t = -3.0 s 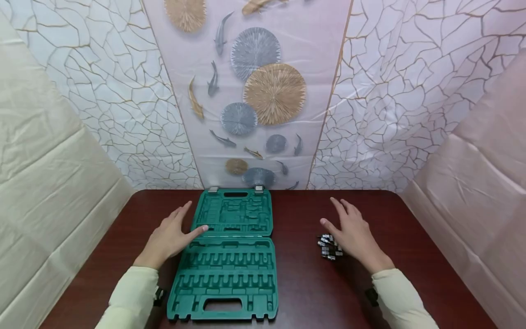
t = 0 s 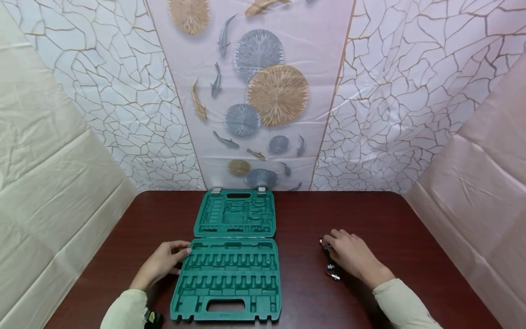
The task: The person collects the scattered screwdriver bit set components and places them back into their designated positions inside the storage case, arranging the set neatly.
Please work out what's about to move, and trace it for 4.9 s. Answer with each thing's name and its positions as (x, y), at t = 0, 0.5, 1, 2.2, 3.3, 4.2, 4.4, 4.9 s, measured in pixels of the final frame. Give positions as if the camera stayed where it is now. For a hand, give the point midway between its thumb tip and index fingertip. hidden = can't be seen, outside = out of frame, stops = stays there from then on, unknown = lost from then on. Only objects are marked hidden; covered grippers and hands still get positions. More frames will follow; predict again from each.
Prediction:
silver socket bit with black tip: hidden (322, 245) (318, 243) (283, 242) (265, 260) stops
silver socket bit with black tip: (334, 276) (320, 291) stops
silver socket bit with black tip: (330, 267) (336, 279) stops
pile of silver socket bits: (329, 249) hidden hidden (339, 242) stops
right hand: (332, 246) (331, 243) (320, 240) (289, 245) (265, 261) (266, 254) stops

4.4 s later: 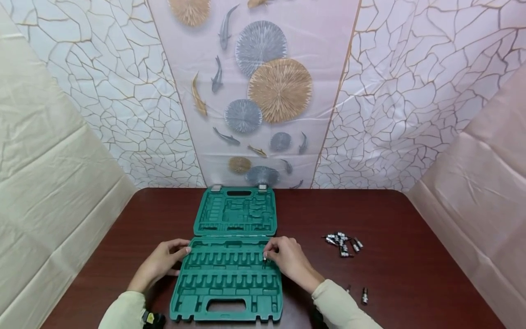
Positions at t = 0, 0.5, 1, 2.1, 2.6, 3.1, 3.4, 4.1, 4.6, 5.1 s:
silver socket bit with black tip: (365, 296) (365, 296) (365, 296) (365, 296) (365, 296) (365, 296) (365, 296) (365, 297) (346, 283) (336, 268)
silver socket bit with black tip: (348, 290) (348, 290) (348, 290) (348, 290) (348, 290) (348, 290) (348, 290) (361, 301) (342, 286) (331, 270)
right hand: (268, 253) (271, 252) (272, 250) (307, 247) (328, 256) (351, 285) (358, 300) (359, 298) (343, 283) (334, 269)

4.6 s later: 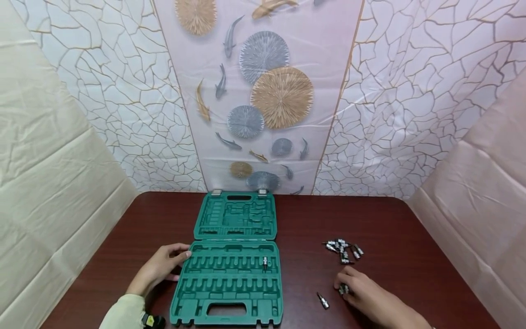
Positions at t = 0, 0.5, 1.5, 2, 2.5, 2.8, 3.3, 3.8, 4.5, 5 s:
silver socket bit with black tip: (323, 301) (323, 301) (323, 301) (323, 302) (320, 301) (317, 297) (304, 276) (291, 275) (286, 277) (288, 272)
silver socket bit with black tip: (346, 289) (335, 274) (328, 266) (325, 263) stops
silver socket bit with black tip: (341, 290) (330, 275) (313, 261) stops
right hand: (343, 289) (334, 275) (325, 273) (324, 302) (322, 304) (322, 295) (306, 278) (293, 275) (287, 276) (291, 270)

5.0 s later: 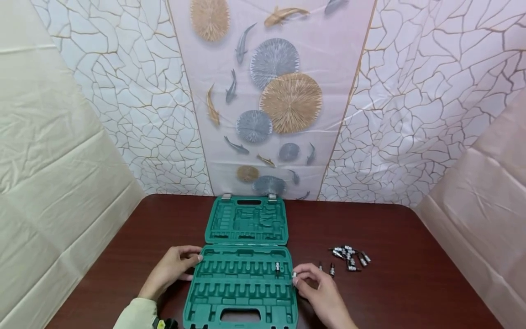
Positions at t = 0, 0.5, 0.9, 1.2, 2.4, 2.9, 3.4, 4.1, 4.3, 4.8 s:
green plastic tool case: (244, 262) (244, 262) (244, 262) (244, 262) (244, 262) (244, 262) (244, 261) (249, 265) (252, 265) (260, 267)
silver socket bit with black tip: (294, 277) (289, 279) (277, 288) (278, 290) (278, 293) (301, 298) stops
left hand: (209, 252) (209, 255) (209, 253) (209, 253) (209, 252) (208, 252) (207, 253) (211, 258) (213, 257) (219, 258)
right hand: (298, 274) (291, 279) (280, 283) (281, 284) (281, 283) (287, 270) (295, 265) (300, 270) (303, 270) (311, 273)

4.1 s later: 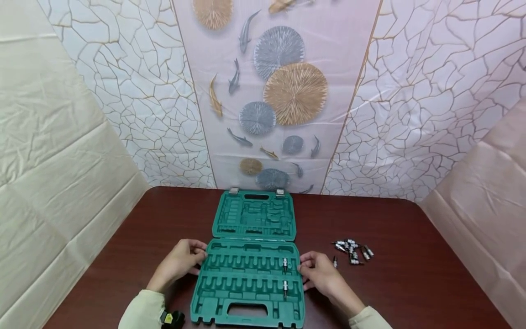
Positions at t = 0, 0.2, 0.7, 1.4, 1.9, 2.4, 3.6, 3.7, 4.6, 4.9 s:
green plastic tool case: (251, 258) (255, 258) (263, 260) (269, 259) stops
silver socket bit with black tip: (335, 262) (335, 262) (335, 262) (335, 262) (335, 262) (335, 262) (331, 257) (329, 256) (298, 267) (294, 267)
left hand: (214, 250) (216, 250) (222, 251) (229, 252) stops
right hand: (303, 263) (306, 264) (314, 266) (322, 263) (340, 256) (339, 257) (332, 256) (330, 255) (303, 257) (298, 259)

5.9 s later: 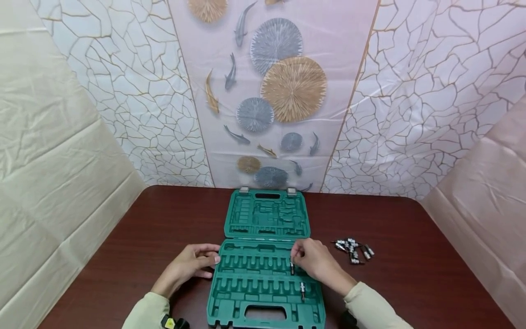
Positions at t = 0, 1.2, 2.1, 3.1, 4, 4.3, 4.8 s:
silver socket bit with black tip: hidden hidden (353, 257) (337, 251) (302, 255) (293, 258) (282, 265)
right hand: (297, 256) (361, 255) (353, 261) (340, 250) (305, 251) (297, 252) (287, 258)

